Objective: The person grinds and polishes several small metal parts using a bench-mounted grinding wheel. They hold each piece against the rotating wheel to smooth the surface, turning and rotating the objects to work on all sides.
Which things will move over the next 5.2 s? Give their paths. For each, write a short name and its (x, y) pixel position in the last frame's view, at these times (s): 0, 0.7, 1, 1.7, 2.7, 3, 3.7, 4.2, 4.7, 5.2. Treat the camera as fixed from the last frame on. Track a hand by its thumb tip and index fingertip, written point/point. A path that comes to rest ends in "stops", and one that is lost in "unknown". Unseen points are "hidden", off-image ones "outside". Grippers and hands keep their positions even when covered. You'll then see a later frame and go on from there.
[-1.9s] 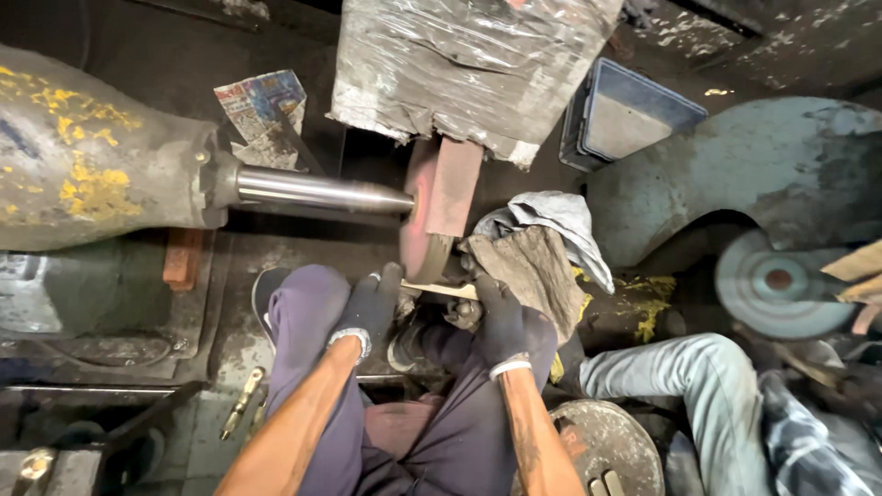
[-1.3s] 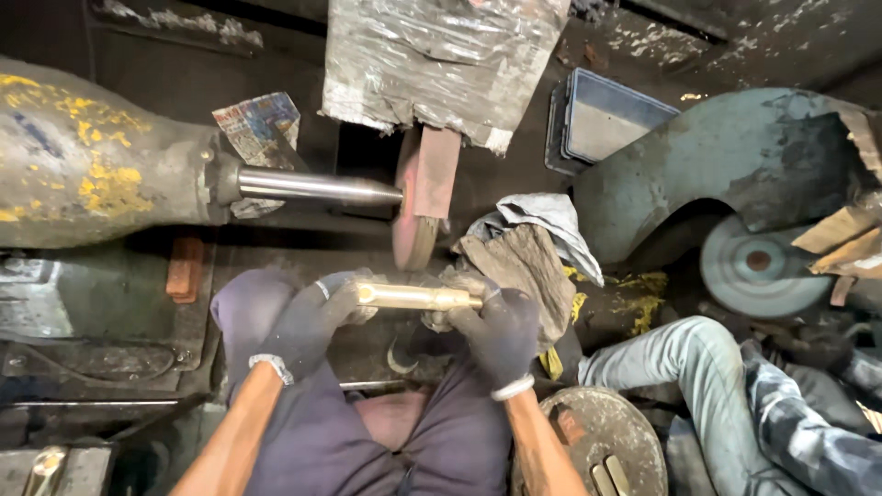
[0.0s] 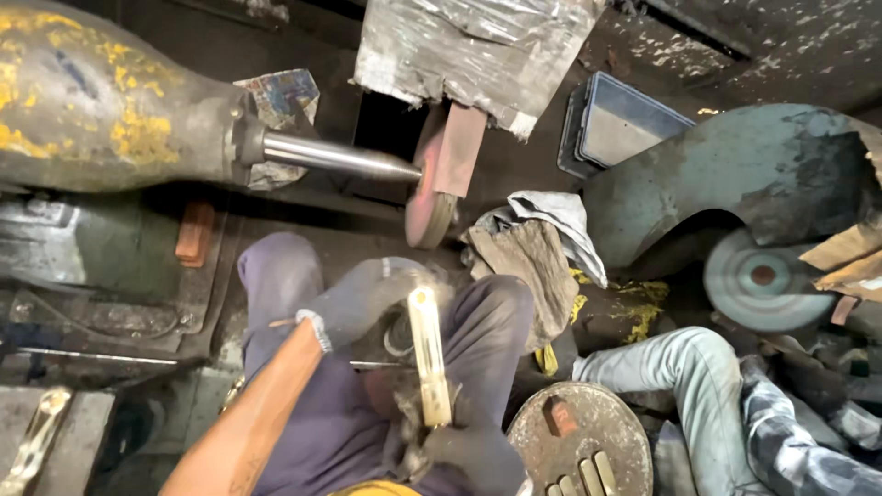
brass lever handle: (430, 358) (354, 356) (181, 329) hidden hidden hidden hidden hidden hidden hidden
brass lever handle: hidden hidden hidden hidden (576, 440) (485, 356) (433, 262) (426, 255) (431, 258) (481, 323)
left hand: (412, 281)/(437, 290) (351, 411)/(350, 396) (189, 379)/(178, 389) (502, 399)/(492, 388) (494, 417)/(500, 415) (420, 342)/(443, 332) (382, 271)/(396, 262) (380, 272)/(387, 268) (378, 272)/(389, 267) (414, 351)/(427, 320)
right hand: (430, 440)/(409, 394) (331, 466)/(348, 385) (350, 439)/(352, 361) (543, 411)/(555, 398) (594, 451)/(589, 437) (521, 377)/(534, 336) (462, 257)/(469, 225) (456, 237)/(461, 228) (462, 248)/(468, 230) (445, 337)/(465, 310)

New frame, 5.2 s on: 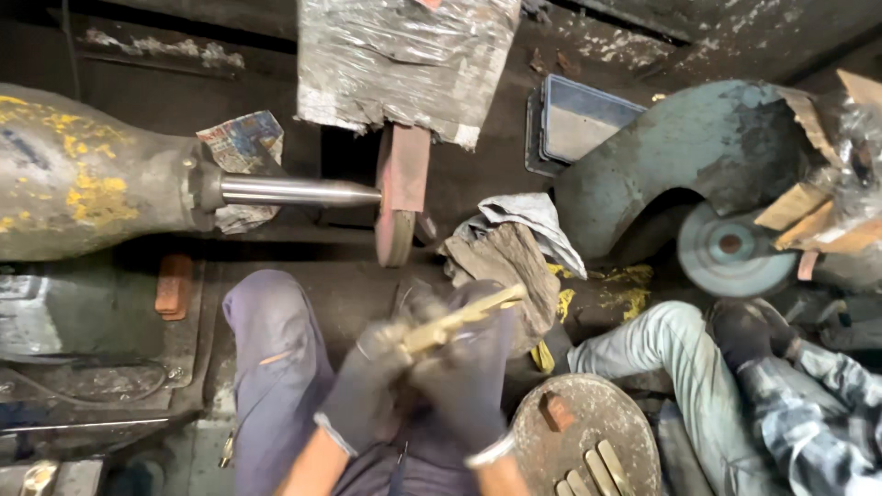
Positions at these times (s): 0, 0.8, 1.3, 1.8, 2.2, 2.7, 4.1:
brass lever handle: (462, 318) (383, 320) (372, 267) (371, 261) (372, 261) stops
left hand: (401, 355)/(410, 324) (346, 319)/(356, 282) (344, 254)/(347, 226) (348, 241)/(348, 218) (354, 227)/(359, 232) (351, 245)/(348, 219) (360, 232)/(362, 221)
right hand: (428, 337)/(443, 307) (418, 345)/(430, 316) (399, 296)/(401, 275) (399, 295)/(398, 283) (395, 289)/(391, 294) (400, 292)/(401, 277) (406, 296)/(397, 289)

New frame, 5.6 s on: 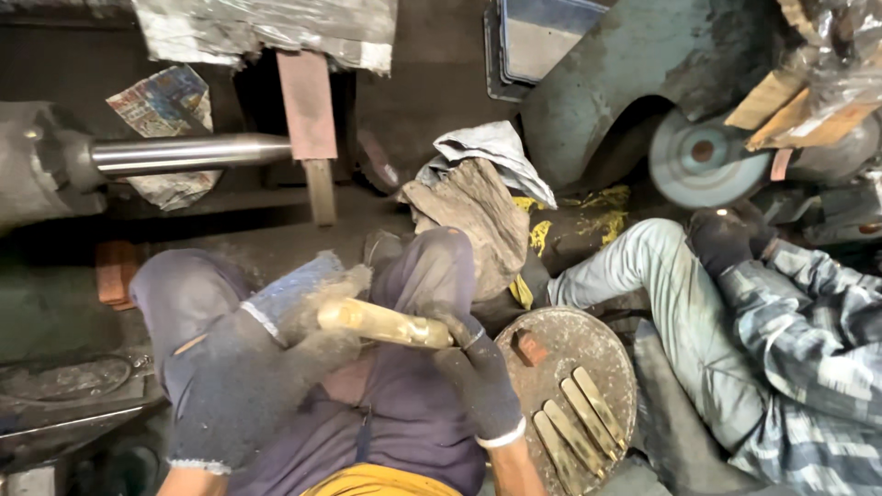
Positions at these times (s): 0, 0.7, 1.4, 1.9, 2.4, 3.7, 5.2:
brass lever handle: (386, 324) (310, 239) (317, 226) (316, 223) (319, 246) (313, 263) (326, 232)
reddish-brown polishing compound block: (529, 347) (529, 347) (529, 347) (529, 347) (529, 347) (520, 360) (342, 249)
left hand: (343, 346)/(343, 290) (265, 220)/(265, 189) (288, 187)/(292, 199) (284, 188)/(290, 178) (280, 204)/(296, 205) (284, 260)/(284, 258) (302, 240)/(306, 222)
right hand: (440, 359)/(435, 316) (362, 276)/(347, 257) (351, 252)/(343, 251) (352, 255)/(342, 250) (360, 289)/(352, 273) (520, 373)/(535, 350) (346, 245)/(333, 238)

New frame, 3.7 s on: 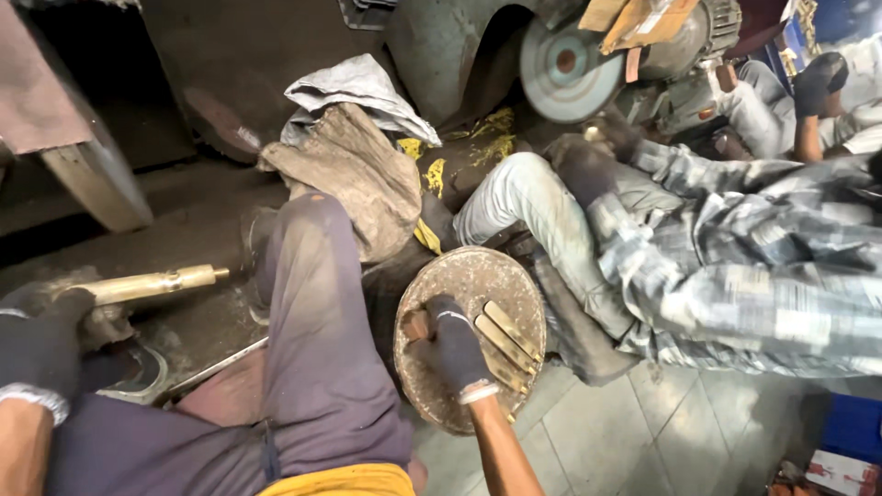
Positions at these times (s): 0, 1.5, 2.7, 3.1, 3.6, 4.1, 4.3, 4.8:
brass lever handle: (138, 287) (139, 246) (171, 295) (134, 260) (155, 249) stops
reddish-brown polishing compound block: (416, 325) (158, 266) (437, 329) stops
left hand: (87, 296)/(93, 291) (104, 266)/(106, 240) (87, 350)/(105, 306) (64, 303)/(80, 267) (101, 275)/(116, 252) (99, 274)/(103, 251) (110, 268)/(128, 255) (103, 277)/(96, 259)
right hand: (417, 339)/(429, 312) (160, 261)/(143, 254) (233, 294)/(222, 285) (191, 245)/(170, 219) (210, 242)/(196, 218) (223, 243)/(200, 226) (233, 249)/(208, 228) (212, 251)/(197, 226)

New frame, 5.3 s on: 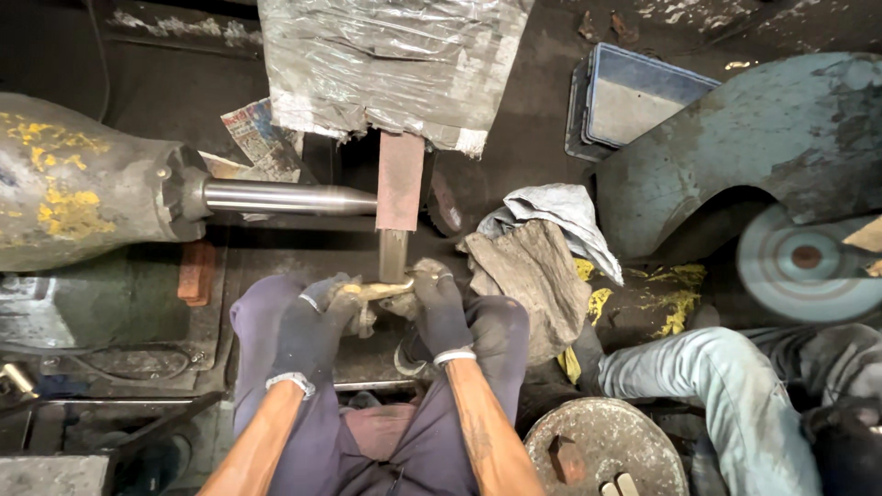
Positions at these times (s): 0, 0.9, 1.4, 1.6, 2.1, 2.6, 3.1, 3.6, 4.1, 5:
brass lever handle: (382, 289) (383, 291) (429, 392) (443, 411) (435, 352) (418, 299) (404, 295) (404, 296) (403, 296) (394, 283)
left hand: (351, 299)/(346, 283) (357, 296)/(364, 297) (364, 366)/(385, 333) (384, 376)/(410, 344) (373, 325)/(399, 314) (373, 287)/(392, 292) (366, 284)/(384, 279) (367, 279)/(384, 280) (366, 275)/(382, 283) (362, 271)/(373, 281)
right hand: (422, 301)/(416, 278) (424, 300)/(416, 276) (494, 427)/(512, 372) outside/(505, 405) (466, 390)/(468, 348) (448, 310)/(450, 290) (429, 300)/(437, 286) (432, 293)/(437, 285) (431, 290)/(432, 287) (425, 295)/(422, 274)

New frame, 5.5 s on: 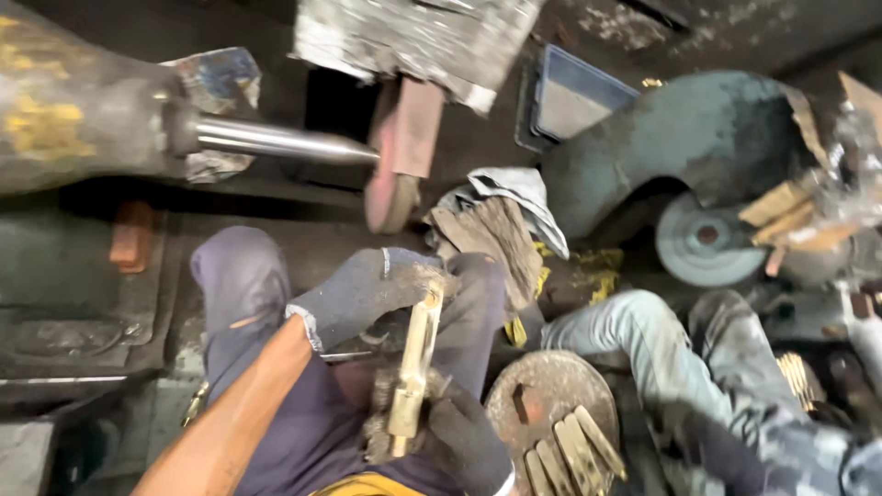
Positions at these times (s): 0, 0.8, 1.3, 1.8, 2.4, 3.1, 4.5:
brass lever handle: (416, 361) (481, 360) (396, 276) (374, 248) (361, 246) (395, 280) (378, 243)
reddish-brown polishing compound block: (528, 404) (528, 404) (543, 393) (413, 286) (376, 260) (545, 384) (531, 393)
left hand: (427, 290)/(441, 281) (413, 340)/(431, 330) (346, 257)/(353, 245) (330, 230)/(340, 221) (329, 232)/(340, 221) (336, 256)/(358, 246) (325, 224)/(341, 231)
right hand: (445, 406)/(396, 375) (442, 381)/(454, 347) (531, 391)/(547, 390) (409, 301)/(409, 280) (370, 268)/(369, 261) (538, 366)/(535, 353) (415, 259)/(416, 244)

